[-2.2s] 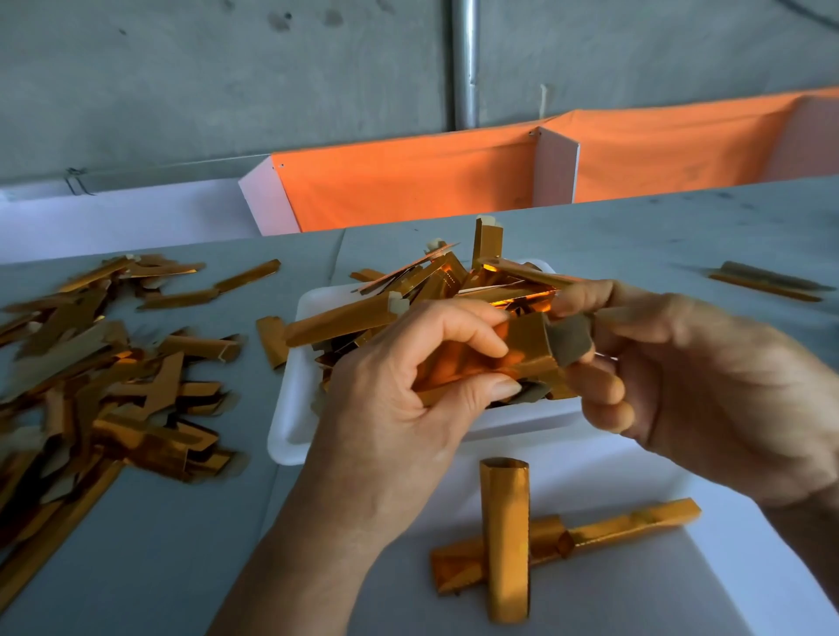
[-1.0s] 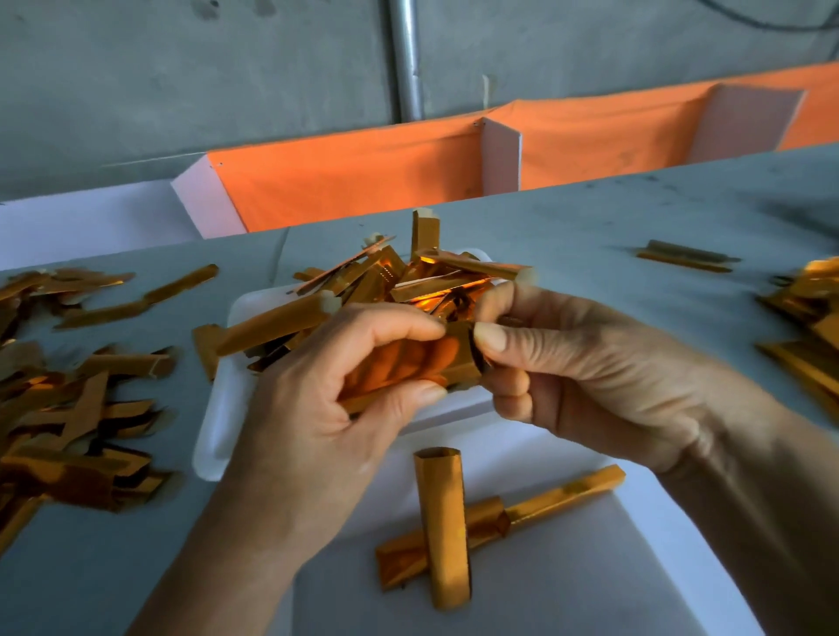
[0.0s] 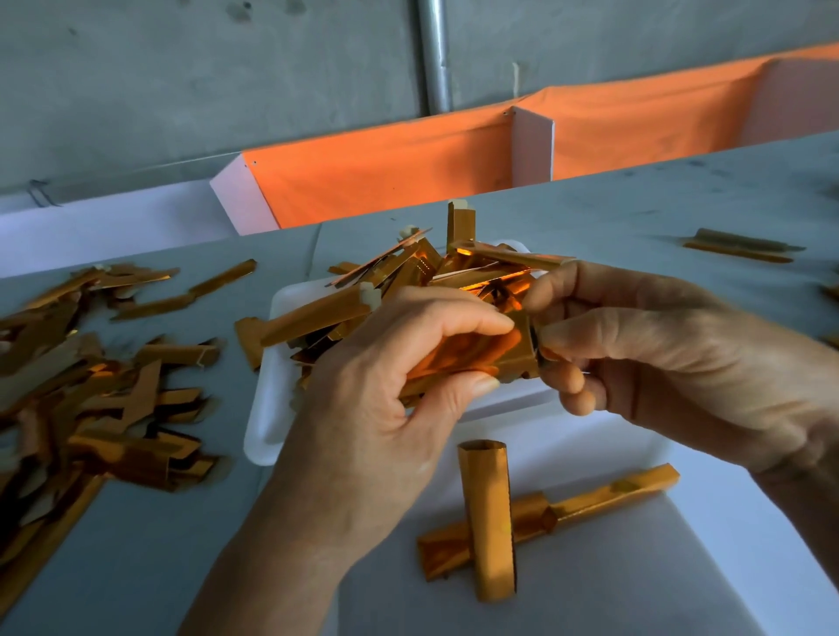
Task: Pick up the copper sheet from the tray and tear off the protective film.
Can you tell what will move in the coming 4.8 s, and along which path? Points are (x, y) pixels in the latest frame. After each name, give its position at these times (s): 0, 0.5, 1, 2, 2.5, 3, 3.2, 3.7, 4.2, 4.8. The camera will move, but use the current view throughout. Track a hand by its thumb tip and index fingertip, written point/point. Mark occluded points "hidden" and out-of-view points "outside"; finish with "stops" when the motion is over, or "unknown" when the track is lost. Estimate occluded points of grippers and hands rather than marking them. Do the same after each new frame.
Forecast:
folded copper sheet: (469, 355) (487, 356) (473, 380) (505, 371) (499, 385) (496, 360) (501, 366) (504, 353) (481, 394) (465, 386)
left hand: (493, 372)/(507, 321) (478, 368)/(504, 332) (477, 395)/(497, 349) (512, 401)/(516, 349) (512, 410)/(524, 346) (497, 384)/(509, 320) (501, 385)/(509, 327) (508, 377)/(532, 318) (502, 420)/(521, 362) (489, 407)/(504, 352)
right hand: (555, 347)/(531, 317) (541, 360)/(517, 329) (535, 394)/(494, 355) (557, 366)/(527, 360) (562, 386)/(536, 371) (545, 330)/(522, 342) (556, 336)/(536, 343) (553, 330)/(538, 329) (547, 374)/(523, 354) (532, 424)/(522, 361)

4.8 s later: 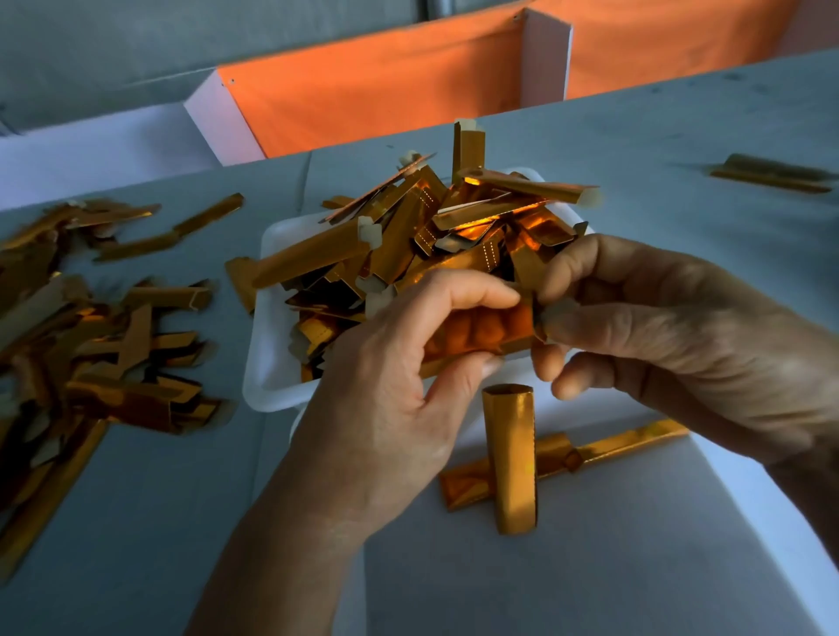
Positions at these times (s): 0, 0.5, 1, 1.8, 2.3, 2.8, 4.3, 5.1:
folded copper sheet: (480, 333) (483, 330) (486, 334) (496, 338) (480, 337) (488, 307) (515, 527) (515, 527)
folded copper sheet: hidden hidden hidden hidden hidden hidden (514, 311) (520, 328)
right hand: (558, 376)/(548, 305) (589, 276)/(555, 302) (528, 312)/(537, 319) (568, 327)/(543, 313) (555, 315)/(525, 324) (566, 390)/(555, 352) (521, 329)/(523, 318) (540, 329)/(495, 333)

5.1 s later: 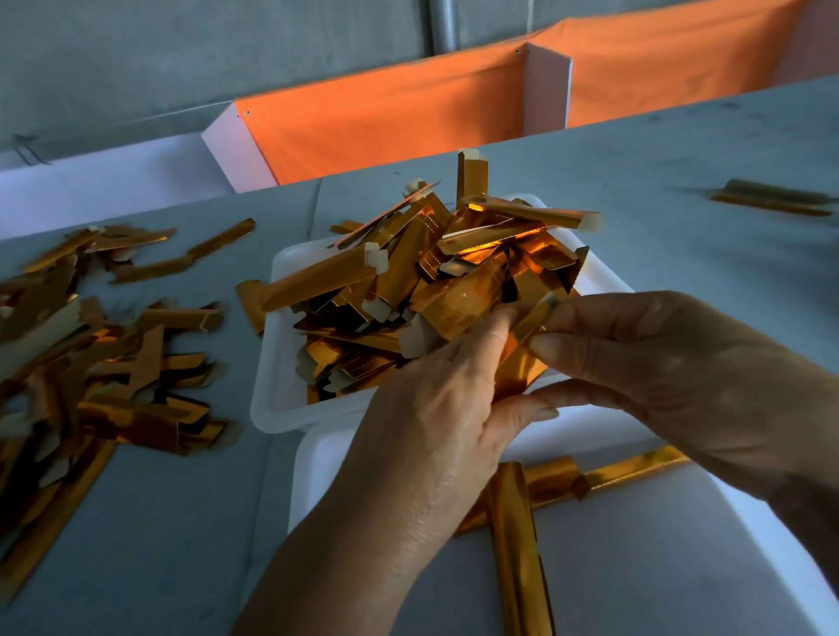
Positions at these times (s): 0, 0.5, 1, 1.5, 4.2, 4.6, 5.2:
folded copper sheet: (522, 351) (529, 360) (531, 371) (503, 355) hidden hidden hidden
left hand: (584, 412)/(545, 284) (577, 387)/(561, 297) (557, 361)/(572, 294) (531, 386)/(525, 318) unknown
right hand: (541, 353)/(498, 356) (557, 379)/(512, 375) (543, 366)/(512, 359) (533, 314)/(519, 333) unknown

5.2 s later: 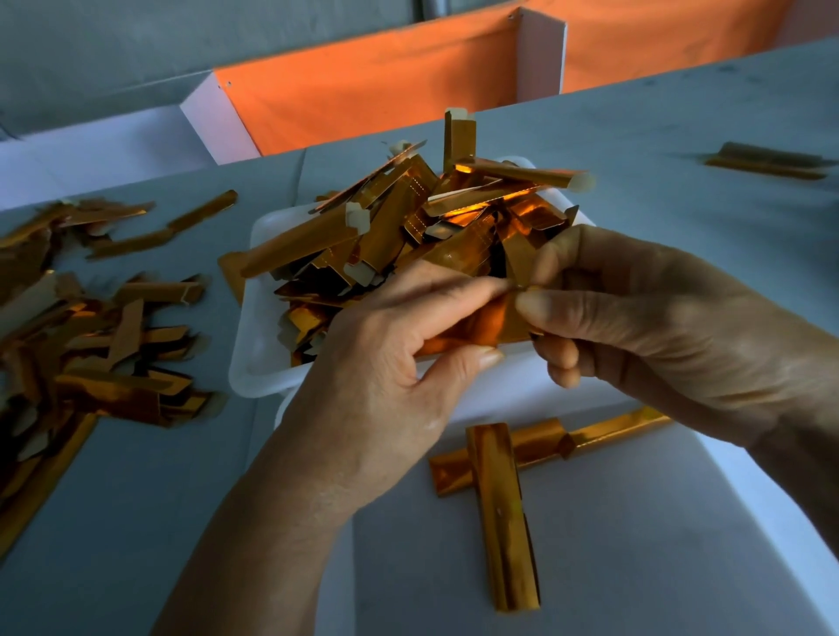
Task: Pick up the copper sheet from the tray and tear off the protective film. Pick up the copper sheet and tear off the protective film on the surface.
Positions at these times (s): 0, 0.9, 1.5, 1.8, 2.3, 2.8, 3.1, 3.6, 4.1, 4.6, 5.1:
folded copper sheet: hidden (500, 328) (504, 320) (513, 322) (526, 314) (527, 298) (530, 300) (523, 315) (553, 502) stops
wide copper sheet with film: (456, 249) (456, 249) (456, 249) (456, 249) (456, 249) (456, 249) (456, 249) (456, 249) (456, 249) (473, 258) (524, 252)

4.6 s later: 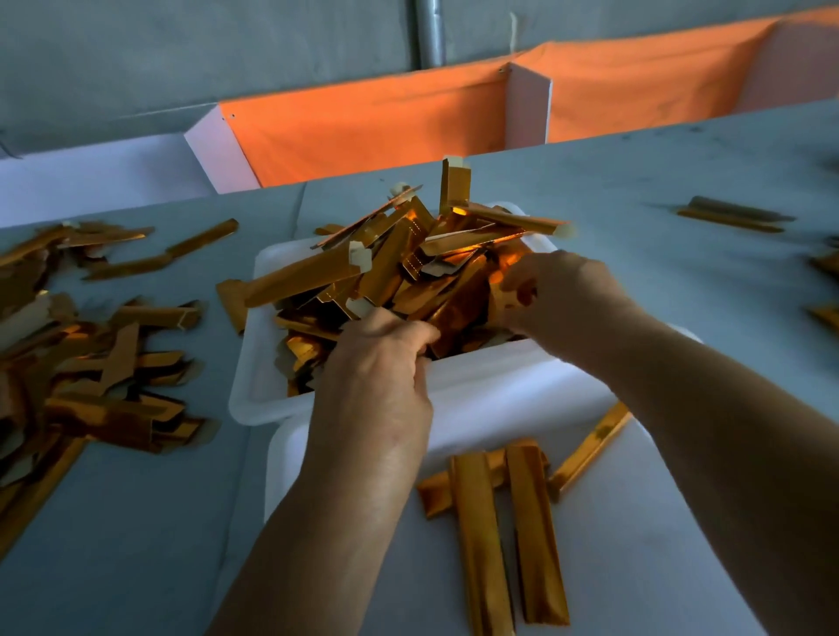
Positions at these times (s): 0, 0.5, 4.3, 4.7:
wide copper sheet with film: (465, 299) (513, 301) (514, 339) (505, 337)
left hand: (424, 337)/(438, 302) (471, 332)/(491, 257) (528, 368)/(500, 316) (532, 363)/(500, 316)
right hand: (498, 302)/(495, 283) (536, 332)/(492, 287) (559, 316)/(528, 328) (518, 292)/(522, 318)

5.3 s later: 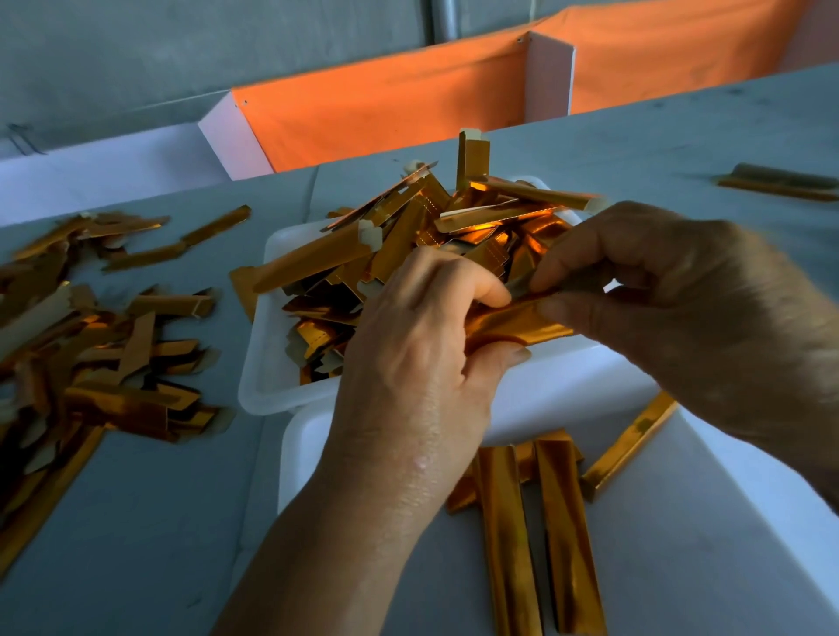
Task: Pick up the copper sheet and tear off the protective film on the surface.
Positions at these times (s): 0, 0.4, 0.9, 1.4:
left hand: (529, 352)/(501, 306) (529, 337)/(514, 305) (493, 314)/(485, 320) (522, 330)/(520, 320)
right hand: (511, 345)/(497, 326) (545, 307)/(536, 304) (522, 304)/(526, 302) (560, 345)/(529, 287)

